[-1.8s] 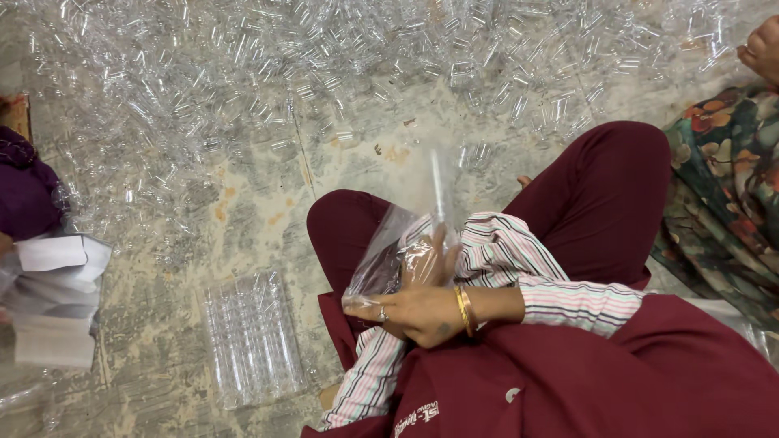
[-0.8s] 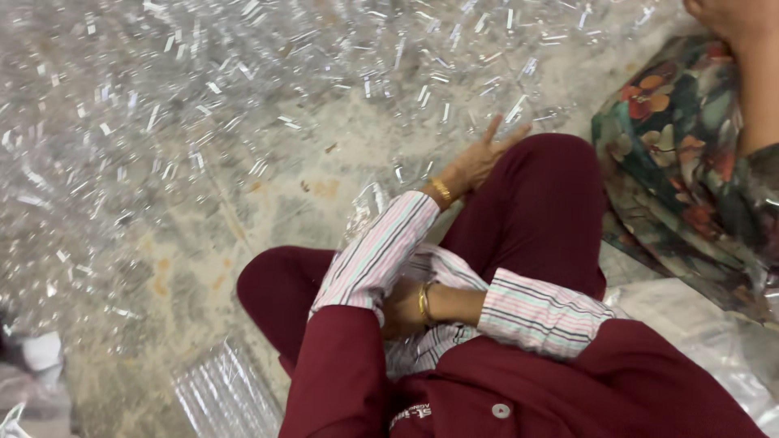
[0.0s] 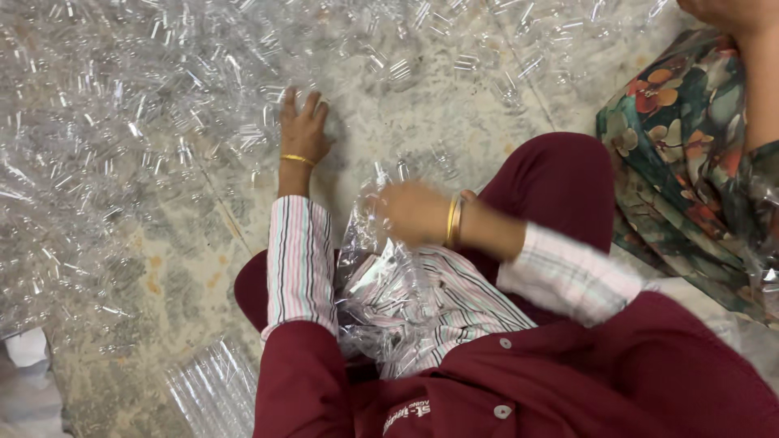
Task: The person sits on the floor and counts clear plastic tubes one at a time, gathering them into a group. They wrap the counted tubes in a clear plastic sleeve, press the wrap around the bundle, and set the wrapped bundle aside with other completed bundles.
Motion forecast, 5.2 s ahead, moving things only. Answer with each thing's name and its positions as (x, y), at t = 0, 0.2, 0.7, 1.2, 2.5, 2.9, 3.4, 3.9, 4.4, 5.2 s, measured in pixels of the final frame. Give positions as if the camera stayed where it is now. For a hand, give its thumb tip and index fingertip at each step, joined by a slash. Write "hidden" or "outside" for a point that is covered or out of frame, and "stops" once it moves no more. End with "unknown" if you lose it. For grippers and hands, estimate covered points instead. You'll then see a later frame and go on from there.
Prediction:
row of clear plastic tubes: hidden hidden (309, 140) (348, 136) (365, 97) (372, 96) (361, 115) (372, 95) (361, 124) (381, 99)
left hand: (322, 129)/(329, 100) (292, 117)/(284, 88) (282, 158)/(291, 119) (305, 162)/(314, 106) (349, 93)/(339, 69) (334, 99)/(324, 88) (289, 123)/(257, 102) (347, 159)/(339, 130) (372, 150)/(349, 116) (340, 138)/(305, 69)
right hand: (393, 226)/(368, 203) (450, 74)/(437, 42) (414, 58)/(422, 44) (393, 126)/(383, 100) (375, 99)/(368, 87) (371, 100)/(367, 91) (356, 113)/(357, 124) (373, 91)/(373, 88) (363, 130)/(359, 126) (400, 76)/(371, 95)

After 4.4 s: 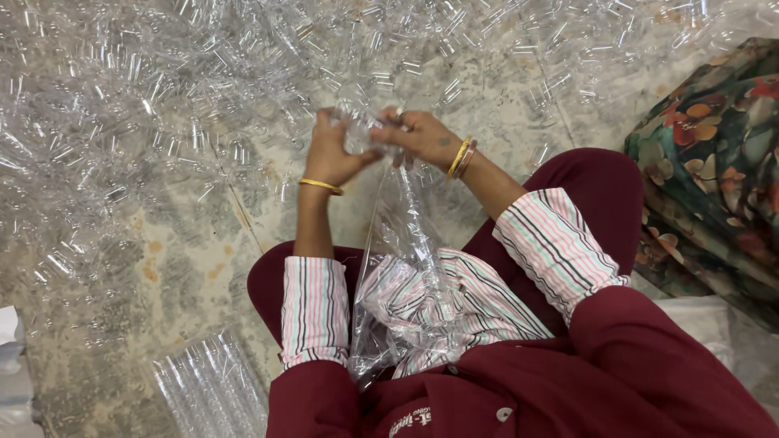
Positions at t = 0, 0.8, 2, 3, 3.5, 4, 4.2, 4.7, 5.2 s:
row of clear plastic tubes: (375, 125) (399, 103) (372, 124) (381, 112) (431, 96) (428, 82) (417, 87) (379, 121) (423, 89)
left hand: (382, 153)/(363, 116) (356, 137)/(326, 65) (369, 197)/(370, 105) (350, 105)/(326, 63) (392, 89)/(375, 62) (359, 87)/(330, 51) (343, 114)/(291, 52) (354, 128)/(313, 51) (409, 130)/(375, 73)
right hand: (379, 132)/(373, 127) (422, 82)/(388, 97) (508, 255)/(480, 259) (432, 159)/(405, 102) (458, 63)/(423, 71) (448, 52)/(416, 64) (436, 57)/(403, 70) (387, 107)/(367, 125) (445, 57)/(400, 71)

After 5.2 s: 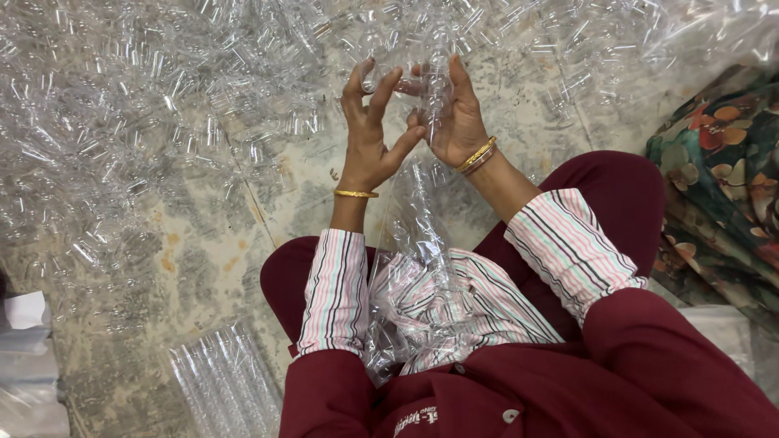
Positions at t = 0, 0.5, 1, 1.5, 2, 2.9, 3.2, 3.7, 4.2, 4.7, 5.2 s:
clear plastic sleeve: (416, 268) (416, 268) (416, 268) (416, 268) (416, 268) (416, 268) (416, 268) (416, 268) (405, 222) (397, 231) (348, 236)
row of clear plastic tubes: (428, 229) (428, 229) (428, 229) (428, 229) (428, 229) (428, 229) (428, 229) (428, 229) (428, 229) (399, 235) (373, 240)
row of clear plastic tubes: (438, 88) (450, 77) (431, 76) (420, 86) (420, 90) (390, 137) (368, 178) (328, 244) (307, 272) (340, 294) (348, 241)
left hand: (423, 128)/(390, 71) (386, 139)/(372, 111) (316, 126)/(302, 104) (301, 130)/(310, 96) (342, 123)/(265, 79) (228, 153)/(232, 106) (241, 182)/(255, 137) (282, 248)/(255, 220) (331, 278)/(304, 257) (344, 314)/(318, 292) (348, 277)/(342, 263)
right hand: (462, 56)/(416, 70) (484, 49)/(431, 54) (454, 53)/(409, 61) (430, 69)/(407, 77) (439, 67)/(397, 83) (399, 108)/(368, 137) (387, 159)/(387, 193) (394, 205)/(392, 162) (412, 277)/(383, 268) (397, 230)/(343, 225) (363, 339)/(304, 336)

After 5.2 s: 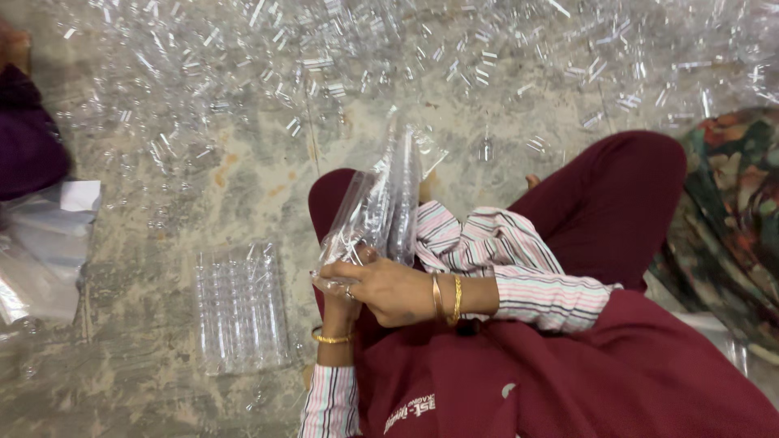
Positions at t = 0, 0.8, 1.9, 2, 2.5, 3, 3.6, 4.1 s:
clear plastic sleeve: (380, 204) (412, 235) (447, 195) stops
row of clear plastic tubes: (409, 195) (457, 223) (483, 167) stops
row of clear plastic tubes: (380, 207) (435, 219) (468, 168) stops
row of clear plastic tubes: hidden hidden hidden hidden (481, 73) (461, 85) (451, 96) (475, 86)
left hand: (363, 257)/(360, 244) (390, 270)/(398, 250) (357, 123)/(326, 96) (385, 129)/(359, 84) (378, 134)/(387, 102) (407, 110)/(398, 77) (441, 123)/(432, 86) (428, 96)/(434, 58)
right hand: (369, 303)/(317, 283) (354, 299)/(303, 274) (499, 144)/(506, 116) (480, 122)/(490, 96) (471, 85)/(484, 50) (452, 94)/(474, 76) (451, 95)/(446, 79) (474, 72)/(474, 60)

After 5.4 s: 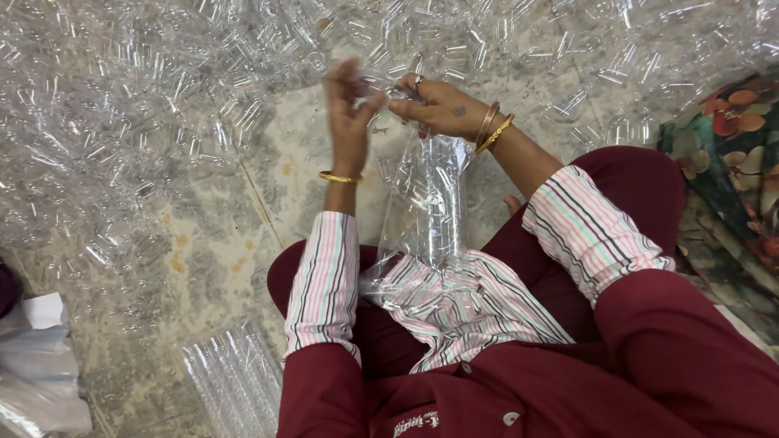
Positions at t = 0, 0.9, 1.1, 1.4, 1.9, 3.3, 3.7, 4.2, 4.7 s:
row of clear plastic tubes: (396, 92) (408, 74) (412, 66) (424, 70) (430, 71) (426, 70) (415, 100) (358, 245) (354, 247)
left hand: (377, 91)/(339, 54) (379, 79)/(357, 44) (350, 71)/(324, 55) (388, 80)/(372, 42) (339, 106)/(326, 71) (341, 65)/(312, 32) (282, 110)/(301, 80) (263, 280)/(210, 233) (366, 287)/(341, 252)
right hand: (394, 103)/(395, 92) (408, 84)/(408, 80) (414, 71)/(411, 69) (439, 43)/(405, 63) (439, 44)/(415, 62) (445, 39)/(406, 60) (435, 67)/(389, 99) (420, 235)/(409, 200) (390, 300)/(391, 312)

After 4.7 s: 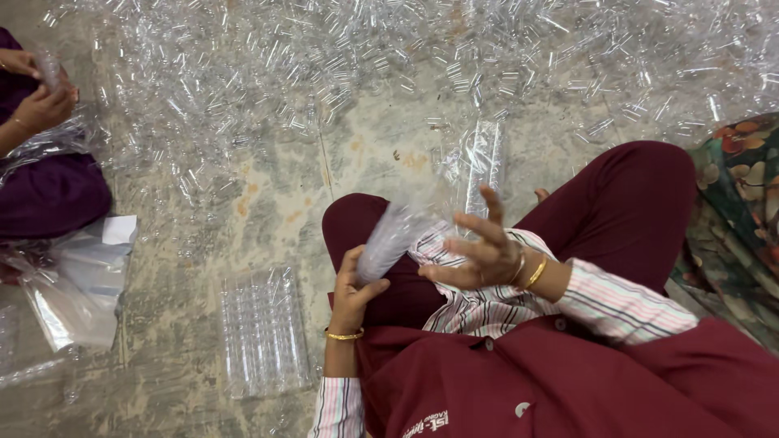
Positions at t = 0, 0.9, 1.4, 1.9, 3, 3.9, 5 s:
clear plastic sleeve: (463, 207) (438, 223) (415, 239) (450, 235) (463, 234) stops
row of clear plastic tubes: (492, 176) (463, 212) (449, 228) (491, 228) (498, 221) stops
row of clear plastic tubes: (477, 176) (444, 210) (428, 226) (471, 226) (479, 221) stops
row of clear plastic tubes: (387, 241) (383, 266) (394, 248) (448, 226) (459, 225) stops
small bunch of clear plastic tubes: hidden hidden hidden hidden hidden (464, 129) (511, 118)
left hand: (388, 283)/(373, 247) (380, 298)/(360, 274) (410, 283)/(385, 255) (420, 277)/(406, 255) (435, 188)/(439, 142) (444, 116)/(423, 94) (455, 154)/(449, 115)
right hand: (416, 274)/(418, 273) (423, 264)/(388, 236) (408, 336)/(347, 324) (418, 324)/(373, 321) (488, 146)/(500, 115) (458, 139)/(457, 119) (522, 96)/(508, 88)

